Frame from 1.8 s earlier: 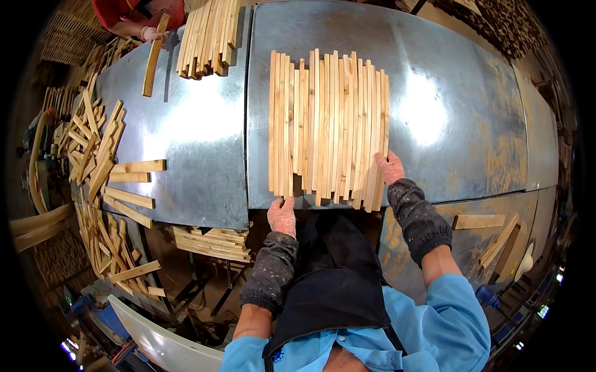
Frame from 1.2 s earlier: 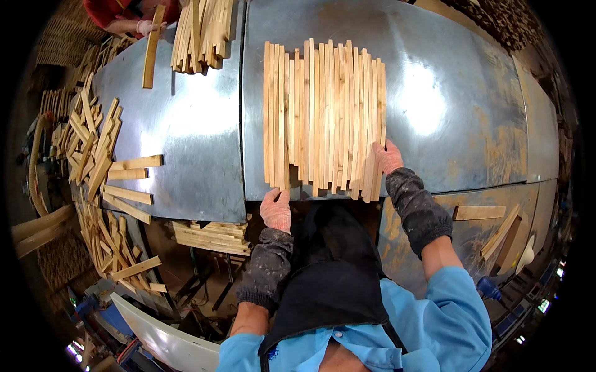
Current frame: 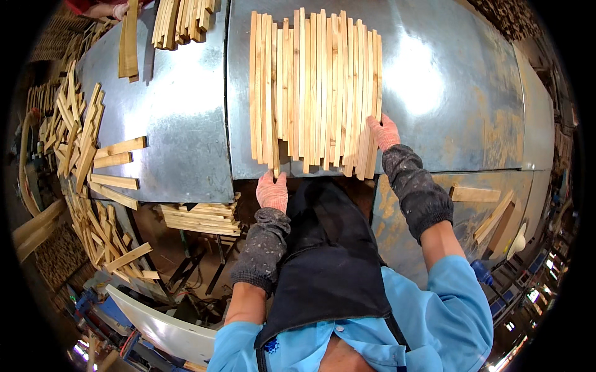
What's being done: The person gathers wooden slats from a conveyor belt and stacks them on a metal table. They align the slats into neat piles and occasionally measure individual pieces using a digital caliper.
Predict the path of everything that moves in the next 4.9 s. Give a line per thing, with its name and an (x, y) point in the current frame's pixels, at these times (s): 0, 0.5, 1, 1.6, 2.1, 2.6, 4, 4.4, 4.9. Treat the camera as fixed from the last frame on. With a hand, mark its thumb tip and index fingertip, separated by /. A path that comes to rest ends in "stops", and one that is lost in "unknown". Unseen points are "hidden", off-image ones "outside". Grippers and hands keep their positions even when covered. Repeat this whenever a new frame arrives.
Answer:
wooden slat: (275, 98) (277, 101) (277, 99) (273, 90) (241, 90) (175, 142) (160, 160) (172, 156) (194, 134)
left hand: (284, 175)/(271, 169) (284, 181)/(272, 171) (288, 173)/(273, 156) (279, 158)/(262, 143) (232, 161)/(210, 145) (151, 207)/(146, 194) (99, 177)/(105, 158) (113, 166)/(119, 150) (55, 205)/(52, 209)
right hand: (369, 117)/(374, 113) (370, 116)/(374, 113) (369, 115)/(374, 112) (369, 114)/(374, 113) (369, 105)/(382, 92) (278, 84)/(278, 49) (220, 183)/(201, 163) (227, 184)/(213, 164) (229, 165)/(227, 151)

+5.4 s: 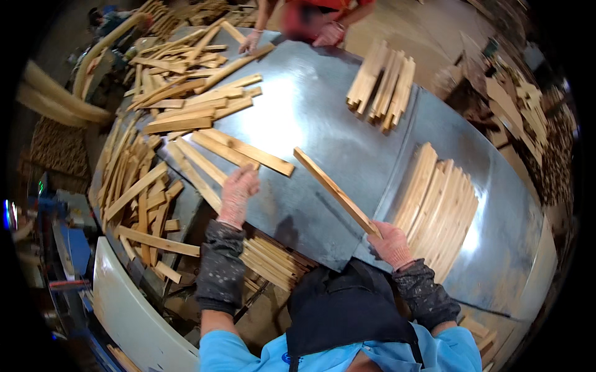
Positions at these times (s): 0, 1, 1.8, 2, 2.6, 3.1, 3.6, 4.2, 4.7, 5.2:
wooden slat: (336, 192) (366, 212) (365, 228) (366, 228) (344, 225) (339, 215) (341, 219) (336, 222) (324, 214) (328, 204)
left hand: (253, 172)/(253, 164) (366, 199)/(365, 201) (330, 185)/(336, 181) (328, 185)/(333, 182) (297, 188)/(299, 187) (229, 176)/(218, 173) (112, 113)/(115, 108) (202, 152)/(197, 136) (312, 242)/(308, 239) (317, 261)/(314, 258)
right hand: (371, 238)/(373, 224) (389, 263)/(394, 242) (397, 276)/(392, 265) (399, 272)/(393, 264) (387, 263)/(383, 259) (381, 253)/(377, 246) (379, 253)/(377, 248) (377, 250)/(374, 242) (369, 227)/(365, 221) (358, 201)/(354, 197)

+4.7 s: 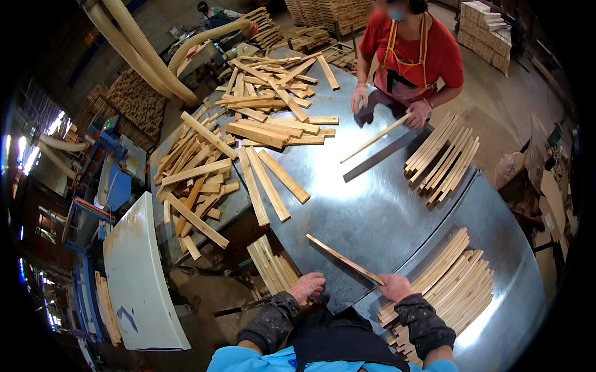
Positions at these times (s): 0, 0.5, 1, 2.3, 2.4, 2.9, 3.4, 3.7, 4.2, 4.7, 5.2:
wooden slat: (346, 260) (354, 254) stops
pink knit work glove: hidden hidden hidden hidden hidden hidden hidden hidden (368, 302) (395, 298) (447, 333)
left hand: (324, 279)/(323, 276) (321, 297)/(320, 295) (355, 277)/(370, 282) (362, 286)/(378, 282) (358, 291)/(378, 283) (360, 304)/(381, 293) (366, 287)/(395, 279) (370, 284)/(381, 289) (385, 284)/(390, 280) (378, 330)/(388, 321) (337, 289)/(337, 281)
right hand: (380, 287)/(379, 280) (381, 261)/(380, 256) (364, 278)/(359, 282) (376, 276)/(377, 271) (377, 277)/(378, 269) (382, 277)/(384, 270) (386, 270)/(380, 281) (381, 278)/(373, 279) (389, 264)/(382, 275) (414, 272)/(411, 277) (468, 336)/(456, 333)

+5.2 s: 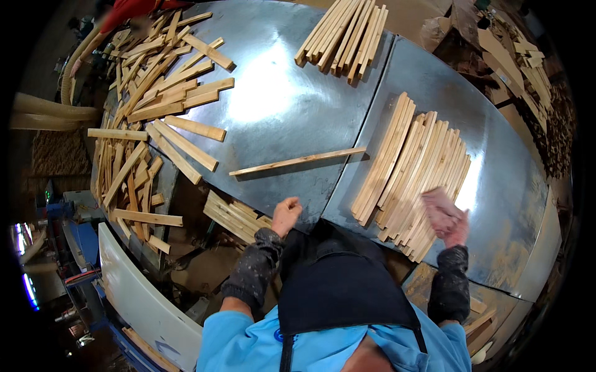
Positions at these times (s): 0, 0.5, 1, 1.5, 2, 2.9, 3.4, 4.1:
wooden slat: (298, 161) (298, 161) (307, 173) (326, 169) (361, 202) (377, 183) (377, 181) (388, 167)
pink knit work glove: (441, 210) (462, 231) stops
left hand: (300, 207)/(297, 199) (247, 177)/(242, 161) (261, 203)/(259, 202) (288, 221)/(287, 218) (304, 223)/(301, 220) (295, 186)/(291, 171) (301, 198)/(293, 180) (360, 207)/(356, 191)
right hand: (466, 207)/(451, 207) (444, 252)/(439, 256) (411, 217)/(408, 221) (371, 195)/(372, 187) (366, 209)/(361, 184) (391, 188)/(391, 170) (397, 185)/(396, 167) (407, 160)/(406, 144)

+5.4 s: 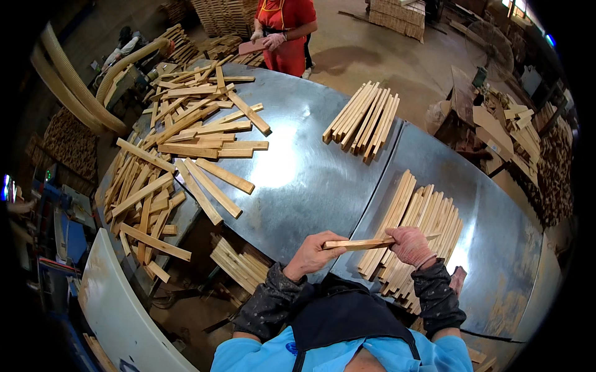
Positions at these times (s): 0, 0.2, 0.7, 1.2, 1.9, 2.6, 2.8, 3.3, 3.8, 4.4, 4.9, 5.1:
wooden slat: (380, 243) (378, 240) (374, 239) (381, 221) (394, 231) (391, 241) (393, 235) (397, 232) stops
red plastic caliper case: (252, 46) (252, 46) (252, 46) (252, 46) (321, 173) (328, 215) (323, 225) (327, 227) (324, 229) (313, 243) (302, 240) (301, 234)
left hand: (345, 250)/(347, 243) (332, 241)/(336, 237) (325, 223)/(325, 221) (333, 207)/(334, 199) (319, 207)/(295, 187) (316, 258)/(292, 234) (311, 269)/(291, 249) (319, 275)/(304, 259) (316, 246)/(315, 241) (311, 239)/(306, 241) (292, 243)/(291, 248) (296, 239)/(297, 242)
right hand: (390, 247)/(389, 231) (389, 251)/(391, 223) (389, 252)/(391, 229) (395, 231)/(400, 218) (401, 236)/(405, 233) (398, 247)/(401, 242) (396, 241)/(401, 226) (315, 254)/(315, 252) (342, 241)/(330, 247) (336, 252)/(328, 258) (310, 263)/(324, 246) (309, 269)/(320, 245)

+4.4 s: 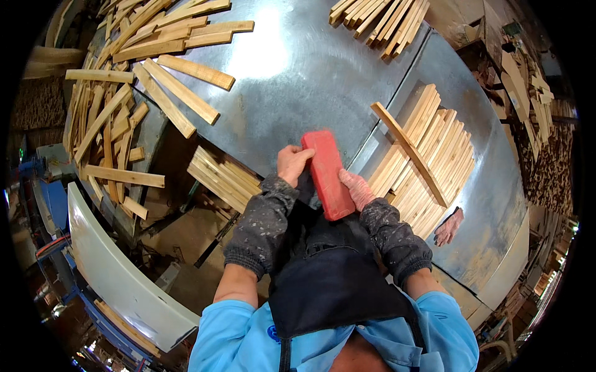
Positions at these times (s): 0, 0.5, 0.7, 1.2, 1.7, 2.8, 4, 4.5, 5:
red plastic caliper case: (328, 174) (309, 166) (309, 159) (318, 162) (321, 159) (321, 172) (437, 270) (455, 280) (455, 280)
digital caliper: hidden hidden hidden (305, 146) (298, 148) (322, 206) (397, 226) (414, 238) (410, 224)
left hand: (312, 150)/(304, 150) (286, 154)/(285, 160) (293, 149)/(294, 154) (309, 164)/(308, 155) (314, 177)/(319, 170) (315, 212)/(328, 198) (387, 230)/(400, 223) (418, 240)/(434, 227) (402, 210)/(404, 212)
right hand: (342, 169)/(330, 173) (310, 181)/(326, 158) (309, 189)/(322, 157) (328, 178)/(335, 156) (334, 170)/(333, 150) (325, 201)/(322, 170) (418, 267)/(431, 273) (409, 242)/(410, 241) (415, 241)/(419, 229)

